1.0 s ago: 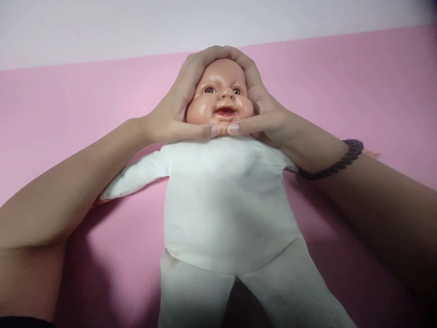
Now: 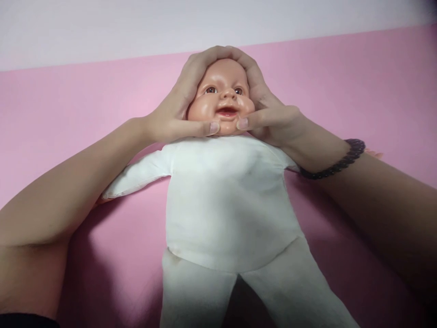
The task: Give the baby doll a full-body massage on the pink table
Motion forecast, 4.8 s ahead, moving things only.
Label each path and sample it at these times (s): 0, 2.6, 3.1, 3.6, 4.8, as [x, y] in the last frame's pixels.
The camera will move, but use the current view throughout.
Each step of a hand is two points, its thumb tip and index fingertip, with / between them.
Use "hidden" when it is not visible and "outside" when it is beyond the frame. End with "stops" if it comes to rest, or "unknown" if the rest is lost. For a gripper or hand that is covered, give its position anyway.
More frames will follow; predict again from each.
baby doll in white suit: [227, 194] [221, 187] stops

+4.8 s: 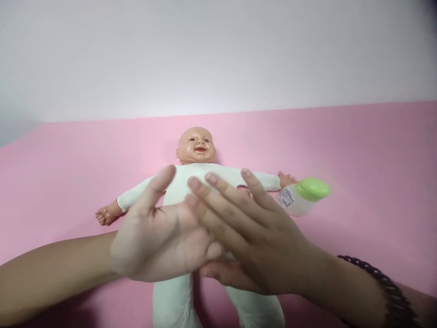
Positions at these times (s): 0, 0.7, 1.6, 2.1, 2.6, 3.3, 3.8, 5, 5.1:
left hand: [179, 161]/[260, 196] [192, 207]/[215, 190] [187, 207]/[194, 176] [190, 211]/[201, 182] [185, 207]/[197, 185] [188, 216]/[203, 183] [186, 214]/[203, 190] [185, 213]/[204, 188] [186, 213]/[204, 186]
right hand: [200, 272]/[184, 206] [220, 215]/[196, 180] [221, 208]/[210, 183] [218, 213]/[195, 191] [227, 207]/[207, 186] [215, 214]/[199, 183] [221, 205]/[202, 190] [217, 209]/[197, 190] [216, 209]/[198, 189]

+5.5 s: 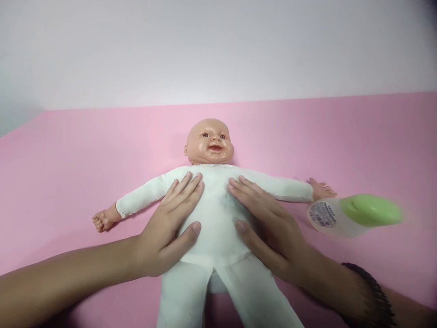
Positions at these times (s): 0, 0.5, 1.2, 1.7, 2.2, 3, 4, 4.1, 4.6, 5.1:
left hand: [199, 224]/[209, 183] [195, 234]/[220, 212] [195, 228]/[212, 203] [193, 231]/[221, 212] [200, 227]/[211, 183] [192, 225]/[215, 207] [197, 220]/[207, 179] [194, 219]/[207, 183] [196, 231]/[219, 200] [201, 233]/[217, 192]
right hand: [237, 222]/[227, 189] [236, 230]/[212, 207] [239, 219]/[231, 210] [235, 228]/[211, 205] [235, 227]/[230, 181] [243, 223]/[220, 199] [236, 219]/[228, 182] [237, 216]/[229, 184] [237, 230]/[215, 205] [233, 232]/[217, 193]

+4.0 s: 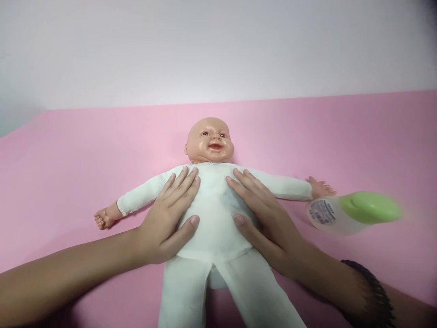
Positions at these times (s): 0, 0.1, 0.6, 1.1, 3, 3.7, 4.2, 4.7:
left hand: [197, 217]/[207, 177] [194, 216]/[207, 180] [196, 228]/[218, 197] [201, 230]/[217, 189] [149, 199]/[167, 164] [130, 170]/[121, 166] [142, 156]/[141, 147] [146, 150]/[148, 158]
right hand: [235, 216]/[227, 179] [236, 213]/[229, 181] [237, 227]/[215, 202] [233, 229]/[216, 190] [265, 188]/[266, 175] [282, 173]/[281, 157] [276, 168]/[315, 143] [306, 154]/[298, 147]

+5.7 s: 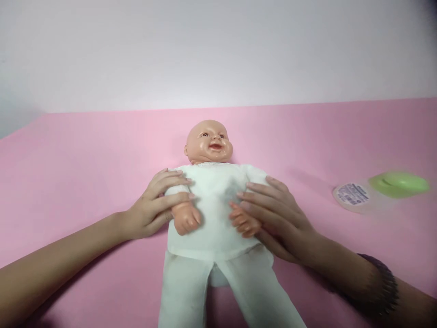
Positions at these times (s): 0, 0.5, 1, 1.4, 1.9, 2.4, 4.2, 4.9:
left hand: [176, 206]/[191, 196] [142, 162]/[136, 162] [183, 225]/[190, 208] [175, 218]/[187, 202] [139, 160]/[138, 160] [181, 217]/[192, 199] [134, 154]/[140, 156] [182, 218]/[192, 202]
right hand: [253, 219]/[243, 204] [306, 161]/[299, 158] unknown

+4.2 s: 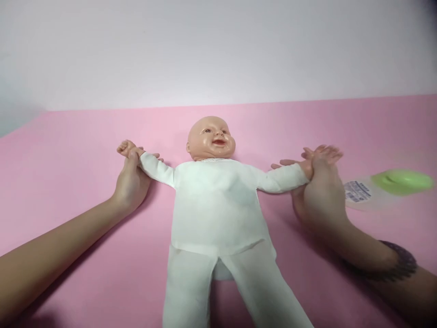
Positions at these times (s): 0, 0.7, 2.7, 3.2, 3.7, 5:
left hand: [136, 151]/[143, 153] [185, 214]/[195, 198] [183, 213]/[187, 196] [146, 153]/[135, 159] [144, 150]/[136, 161] [182, 207]/[179, 214]
right hand: [315, 163]/[306, 150] [250, 220]/[241, 205] [252, 219]/[243, 203] [295, 163]/[312, 164] [297, 156]/[304, 171] [251, 221]/[265, 234]

